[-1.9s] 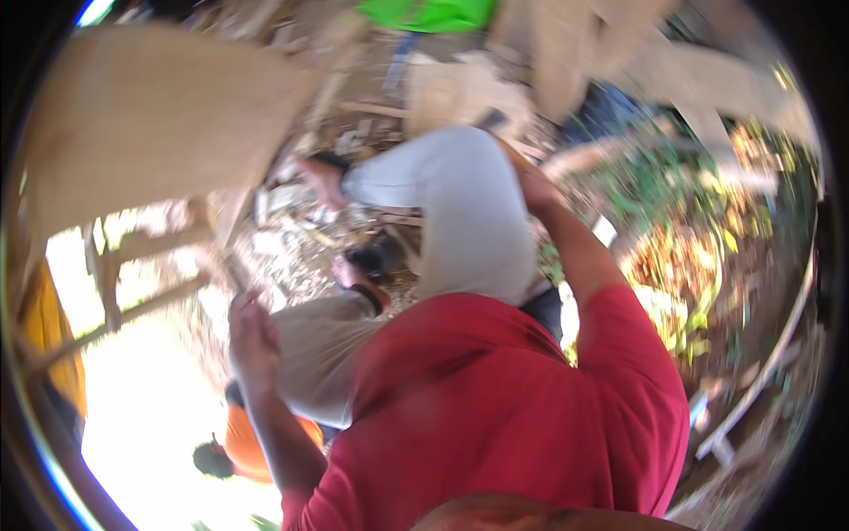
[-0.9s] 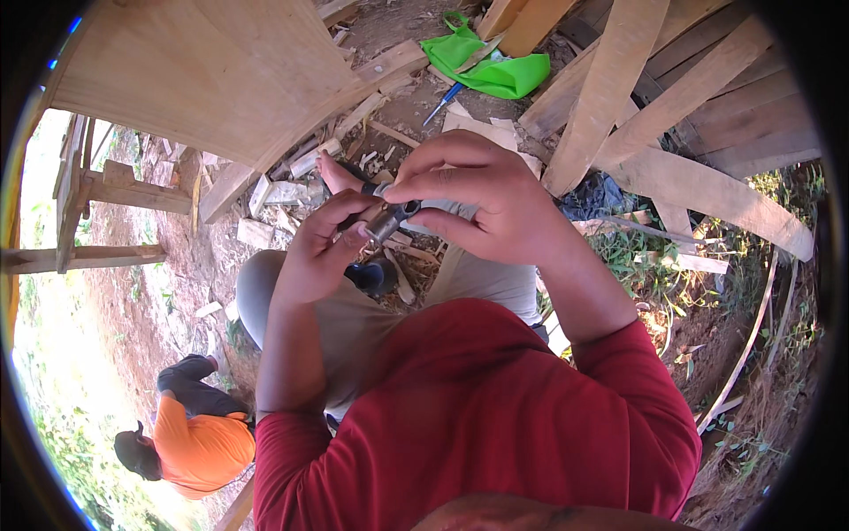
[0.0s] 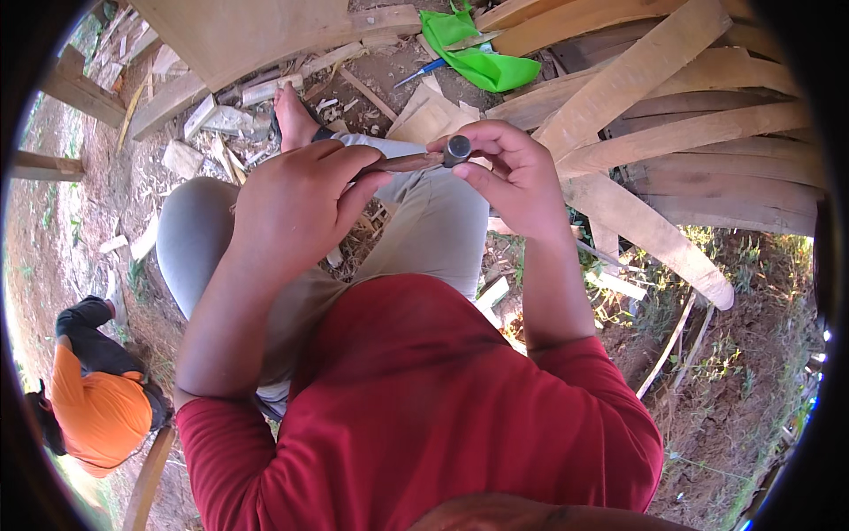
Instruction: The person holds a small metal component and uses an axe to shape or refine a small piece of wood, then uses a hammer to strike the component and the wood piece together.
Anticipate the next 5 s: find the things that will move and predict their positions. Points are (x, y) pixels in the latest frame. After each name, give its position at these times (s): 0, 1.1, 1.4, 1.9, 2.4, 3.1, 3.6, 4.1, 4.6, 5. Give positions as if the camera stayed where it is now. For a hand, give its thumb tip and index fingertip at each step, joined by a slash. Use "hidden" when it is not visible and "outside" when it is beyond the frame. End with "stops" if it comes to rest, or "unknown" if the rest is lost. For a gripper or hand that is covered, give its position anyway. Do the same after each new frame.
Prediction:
small metal hammer head: (456, 151) (438, 177) (436, 177) (441, 181) (435, 182) (426, 163) (402, 177) (375, 276) (401, 271) (424, 173)
short carved wooden stick: (387, 166) (369, 215) (368, 215) (373, 219) (370, 217) (373, 204) (356, 207) (323, 222) (316, 231) (319, 237)
left hand: (376, 181)/(365, 161) (363, 222)/(351, 223) (362, 223)/(352, 224) (366, 227)/(355, 228) (366, 223)/(355, 222) (366, 214)/(369, 220) (348, 216)/(360, 208) (333, 249)/(345, 214) (321, 247)/(347, 223) (317, 244)/(343, 218)
right hand: (457, 169)/(451, 132) (443, 187)/(424, 173) (445, 184)/(423, 176) (444, 204)/(427, 179) (438, 201)/(422, 175) (440, 211)/(450, 136) (444, 207)/(447, 171) (426, 263)/(429, 248) (452, 262)/(464, 228) (450, 188)/(428, 149)

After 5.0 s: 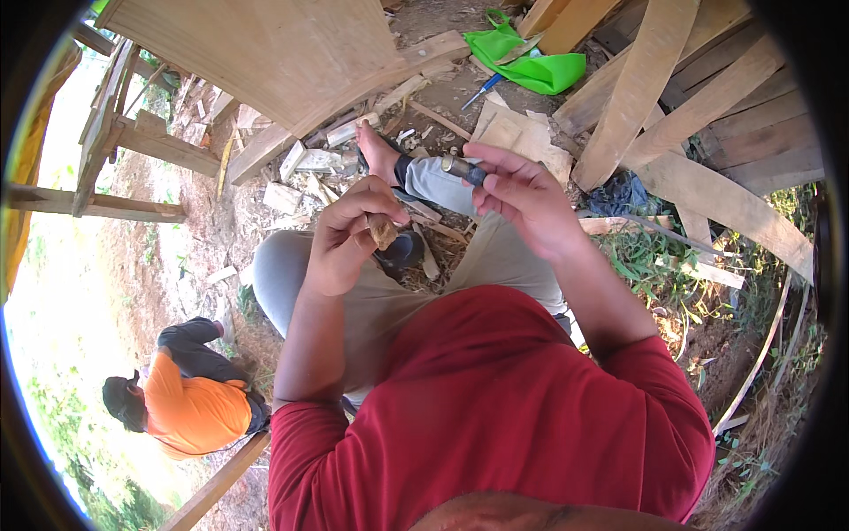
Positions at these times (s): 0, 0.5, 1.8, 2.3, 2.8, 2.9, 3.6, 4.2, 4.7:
small metal hammer head: (466, 171) (526, 168) hidden hidden hidden hidden hidden hidden hidden
short carved wooden stick: (379, 230) (372, 207) (357, 176) (327, 190) (344, 203) (345, 195) (338, 202) (356, 198) (352, 190)
small axe with wooden handle: hidden hidden (568, 237) (558, 228) (530, 205) (525, 201) (449, 146) (376, 195) (377, 190)
left hand: (378, 235)/(398, 214) (374, 224)/(391, 200) (340, 187)/(339, 168) (327, 180)/(323, 163) (346, 202)/(344, 187) (350, 202)/(347, 187) (344, 198)/(340, 197) (359, 200)/(355, 201) (355, 193)/(354, 198)
right hand: (488, 180)/(468, 151) (531, 180)/(519, 160) (549, 253)/(550, 250) (546, 248)/(549, 249) (545, 230)/(552, 231) (548, 228)/(557, 227) (449, 176)/(454, 172) (389, 215)/(394, 198) (391, 214)/(398, 195)

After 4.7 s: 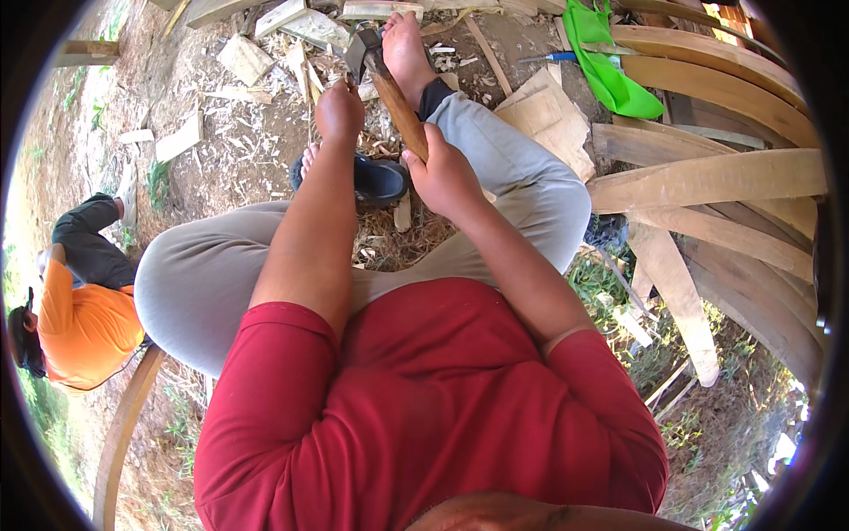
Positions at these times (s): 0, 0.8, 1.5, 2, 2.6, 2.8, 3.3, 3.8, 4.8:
left hand: (353, 89)/(347, 93) (337, 77)/(338, 81) (341, 78)/(340, 82) stops

